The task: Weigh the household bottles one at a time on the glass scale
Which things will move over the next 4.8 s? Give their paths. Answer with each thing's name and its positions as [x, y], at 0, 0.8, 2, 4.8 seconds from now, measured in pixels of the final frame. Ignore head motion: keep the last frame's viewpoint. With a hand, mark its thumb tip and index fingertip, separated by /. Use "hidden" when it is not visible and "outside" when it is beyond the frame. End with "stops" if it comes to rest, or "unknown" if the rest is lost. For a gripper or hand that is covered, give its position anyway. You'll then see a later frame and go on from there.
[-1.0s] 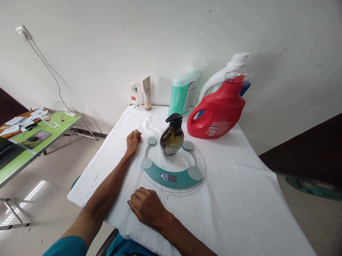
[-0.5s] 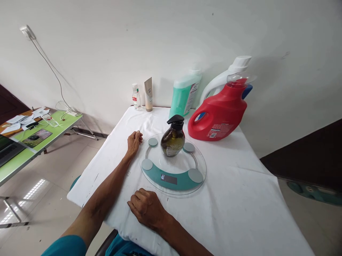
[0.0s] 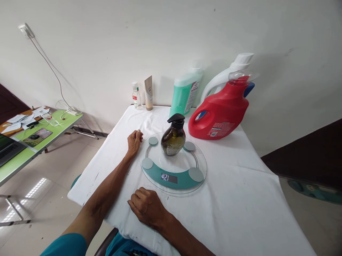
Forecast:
left hand: [140, 129]/[142, 136] [136, 136]/[138, 139] [148, 118]/[153, 117] [181, 101]/[177, 99]

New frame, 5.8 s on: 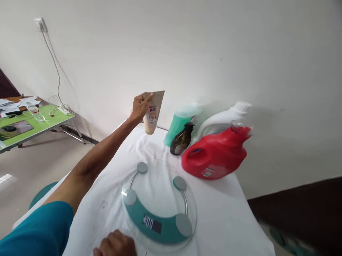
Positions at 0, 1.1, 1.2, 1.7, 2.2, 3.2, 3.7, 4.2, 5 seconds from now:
beige conditioner tube: [153, 112] [169, 167] [169, 166] [169, 161] stops
left hand: [154, 90]/[148, 101] [175, 155]/[171, 159] [159, 146]/[164, 152] [131, 146]/[136, 153] [136, 149]/[137, 155] [137, 152]/[137, 156] stops
right hand: [92, 247]/[102, 255] [98, 243]/[102, 251] stops

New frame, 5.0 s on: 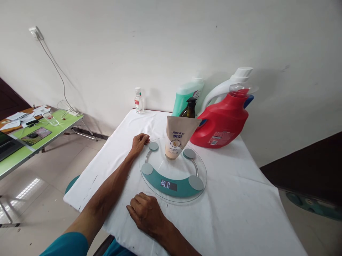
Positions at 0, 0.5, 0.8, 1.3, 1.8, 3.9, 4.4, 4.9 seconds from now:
beige conditioner tube: [177, 137] [177, 137] [177, 137] [177, 137] [177, 137] [174, 110] stops
left hand: [149, 135]/[149, 139] [149, 135]/[149, 139] [149, 135]/[149, 139] [147, 133]/[148, 137] [179, 151]/[176, 132] [147, 106]/[135, 101] [146, 104]/[139, 103] [147, 115]/[143, 111]

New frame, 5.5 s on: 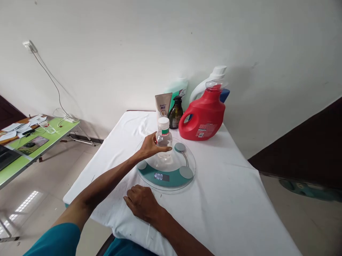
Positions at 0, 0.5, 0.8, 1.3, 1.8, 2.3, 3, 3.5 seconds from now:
left hand: [172, 148]/[165, 139] [164, 144]/[161, 134] [132, 129]/[135, 134] [135, 133]/[136, 137] [135, 135]/[136, 138] stops

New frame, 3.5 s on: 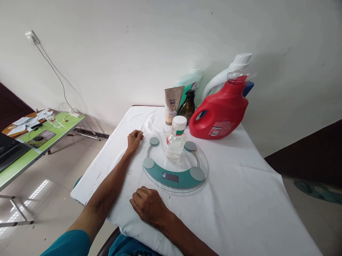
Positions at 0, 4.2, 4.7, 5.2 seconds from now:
red detergent jug: [221, 112] [221, 112] [223, 113] [229, 103]
left hand: [142, 133]/[143, 135] [208, 106]/[200, 104] [226, 107]/[207, 114] [226, 104]/[203, 113]

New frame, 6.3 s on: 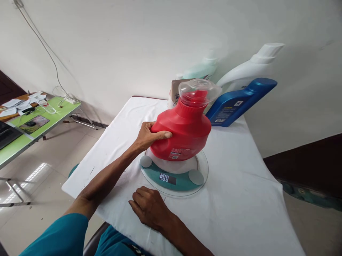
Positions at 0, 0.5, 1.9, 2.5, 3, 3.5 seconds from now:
left hand: [172, 134]/[160, 137] [147, 116]/[154, 126] [142, 129]/[147, 137] [143, 130]/[146, 137] stops
right hand: [132, 198]/[137, 207] [147, 203]/[151, 216] [212, 152]/[208, 158] [207, 155]/[208, 164] stops

